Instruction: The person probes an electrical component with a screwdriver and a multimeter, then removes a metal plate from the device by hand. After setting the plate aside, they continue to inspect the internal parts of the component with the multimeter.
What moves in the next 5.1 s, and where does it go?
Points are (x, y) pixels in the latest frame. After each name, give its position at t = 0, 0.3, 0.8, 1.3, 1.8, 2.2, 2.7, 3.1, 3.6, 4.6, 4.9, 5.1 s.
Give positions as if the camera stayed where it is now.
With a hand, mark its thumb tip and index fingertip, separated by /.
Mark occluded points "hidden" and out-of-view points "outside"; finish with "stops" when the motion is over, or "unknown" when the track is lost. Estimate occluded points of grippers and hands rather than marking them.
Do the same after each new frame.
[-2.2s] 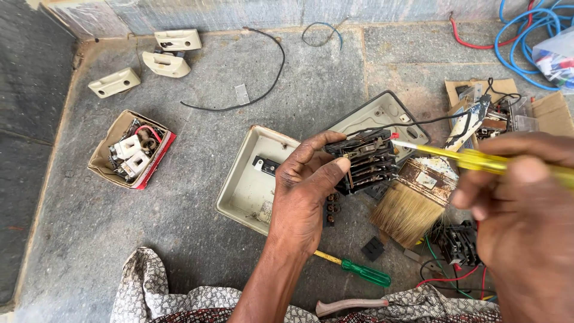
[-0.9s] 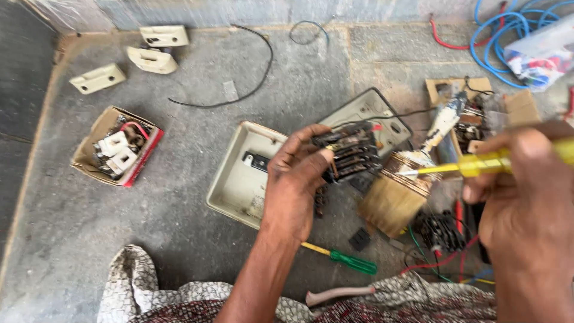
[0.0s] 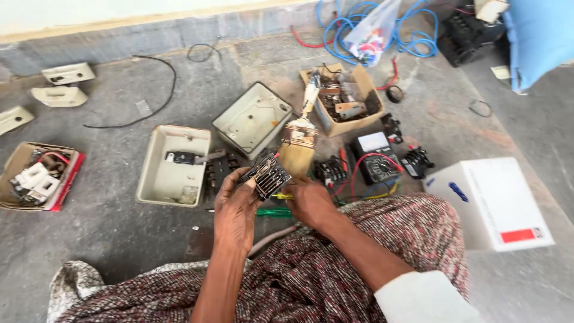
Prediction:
black electrical relay block: (267, 176) (265, 177) (264, 174) (263, 175) (252, 176) (248, 175) (251, 178) stops
yellow-handled screwdriver: (282, 196) (279, 199) (276, 206) stops
red multimeter probe: (343, 159) (343, 159) (335, 158) (357, 153) (297, 182) (336, 179) (291, 175) (283, 174) (280, 179) (274, 186) stops
left hand: (250, 182)/(248, 169) (250, 184)/(248, 173) (250, 182)/(247, 170) (249, 181)/(243, 167) (236, 188)/(229, 170) (232, 189)/(222, 168) (241, 193)/(229, 169) (247, 191)/(234, 167) stops
right hand: (292, 201)/(285, 190) (291, 199)/(289, 191) (335, 152)/(344, 151) (362, 139)/(362, 142) (303, 193)/(296, 175) (327, 194)/(318, 172) (280, 172)/(278, 160) (267, 174)/(270, 158) (266, 179)/(265, 165) (261, 184)/(258, 171) (265, 183)/(264, 168) (264, 184)/(262, 169)

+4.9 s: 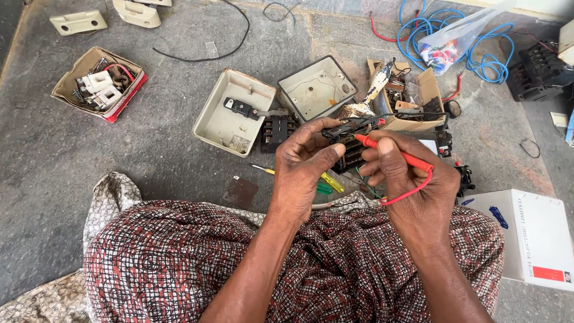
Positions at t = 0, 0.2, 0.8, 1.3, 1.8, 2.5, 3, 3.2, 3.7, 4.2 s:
red multimeter probe: (393, 152) (388, 152) (396, 152) (391, 153) (398, 153) (386, 140) (398, 152) (412, 157) (392, 160) (393, 158)
right hand: (383, 145)/(376, 133) (382, 146)/(373, 134) (392, 144)/(381, 134) (382, 145)/(373, 135) (395, 143)/(383, 133) (371, 132)/(368, 125) (389, 142)/(384, 132) (400, 145)/(394, 135) (381, 152)/(375, 139) (379, 146)/(377, 133)

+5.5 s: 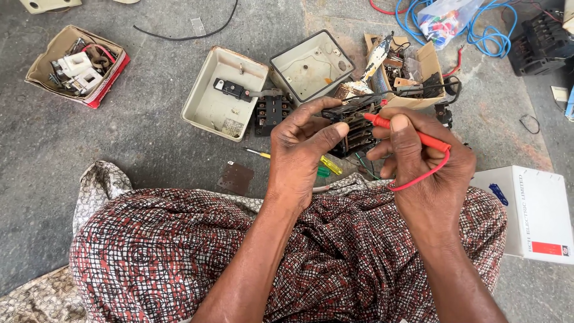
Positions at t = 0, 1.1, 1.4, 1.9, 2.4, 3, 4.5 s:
red multimeter probe: (406, 131) (409, 135) (404, 133) (397, 130) (409, 130) (424, 136) (410, 131)
right hand: (399, 120)/(390, 111) (407, 123)/(393, 117) (399, 119)/(384, 114) (386, 119)/(383, 112) (405, 115)/(393, 108) (423, 120)/(404, 119) (413, 117)/(390, 116)

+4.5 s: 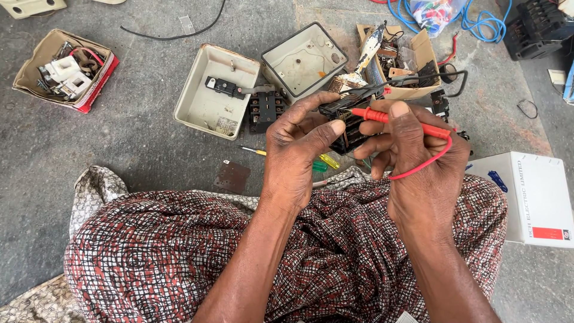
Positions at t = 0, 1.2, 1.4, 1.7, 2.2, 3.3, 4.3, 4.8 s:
red multimeter probe: (400, 123) (394, 121) (388, 120) (400, 123) (403, 123) (399, 124) (387, 134) (390, 129)
right hand: (401, 108)/(379, 108) (389, 107)/(376, 102) (380, 109)/(370, 107) (394, 108)/(380, 106) (397, 109)/(384, 105) (393, 110)/(377, 109) (373, 121)/(373, 109) (376, 119)/(375, 110)

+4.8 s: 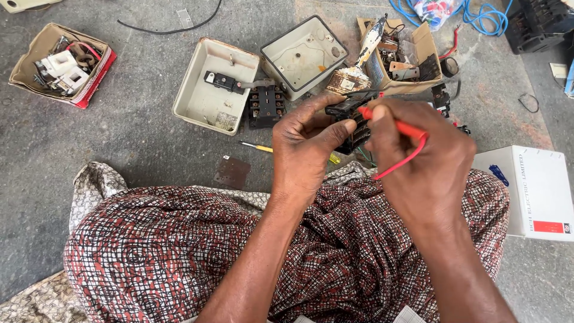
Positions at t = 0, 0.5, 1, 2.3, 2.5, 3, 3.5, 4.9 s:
black electrical relay block: (353, 121) (359, 122) (359, 117) (361, 121) (362, 120) (364, 122) (364, 119) (331, 89)
red multimeter probe: (393, 123) (397, 131) (430, 127) (425, 106) (427, 103) (432, 111) (418, 115) (431, 158)
left hand: (352, 126)/(343, 97) (361, 127)/(351, 99) (350, 123)/(340, 95) (353, 130)/(345, 98) (353, 131)/(346, 98) (354, 132)/(347, 99) (356, 133)/(349, 98) (324, 122)/(322, 88)
right hand: (379, 113)/(378, 103) (385, 117)/(386, 105) (420, 111)/(411, 105) (423, 90)/(401, 94) (427, 85)/(402, 93) (436, 96)/(409, 103) (422, 98)/(397, 105) (427, 147)/(419, 133)

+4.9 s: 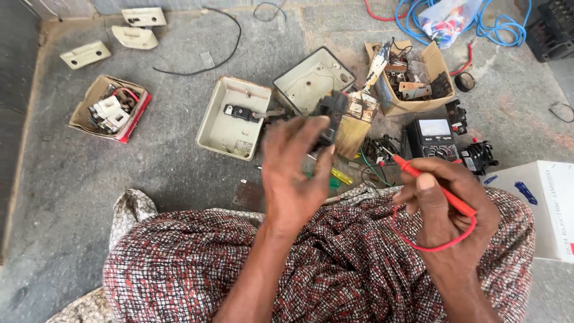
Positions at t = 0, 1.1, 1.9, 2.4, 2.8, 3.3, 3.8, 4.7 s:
black electrical relay block: (329, 121) (339, 120) (343, 125) (343, 125) (345, 126) (336, 123) (328, 122) (338, 120)
red multimeter probe: (433, 185) (383, 147) (391, 149) (391, 151) (388, 153) (400, 177) (387, 190) (379, 178)
left hand: (326, 152)/(319, 121) (331, 152)/(320, 117) (335, 153)/(325, 117) (334, 153)/(326, 116) (335, 153)/(329, 118) (330, 148)/(326, 112) (319, 141)/(305, 109) (318, 141)/(308, 110)
right hand: (427, 174)/(420, 159) (379, 143)/(372, 130) (389, 140)/(378, 133) (399, 137)/(377, 141) (392, 142)/(377, 137) (405, 167)/(383, 166) (380, 192)/(381, 176) (379, 178)/(374, 160)

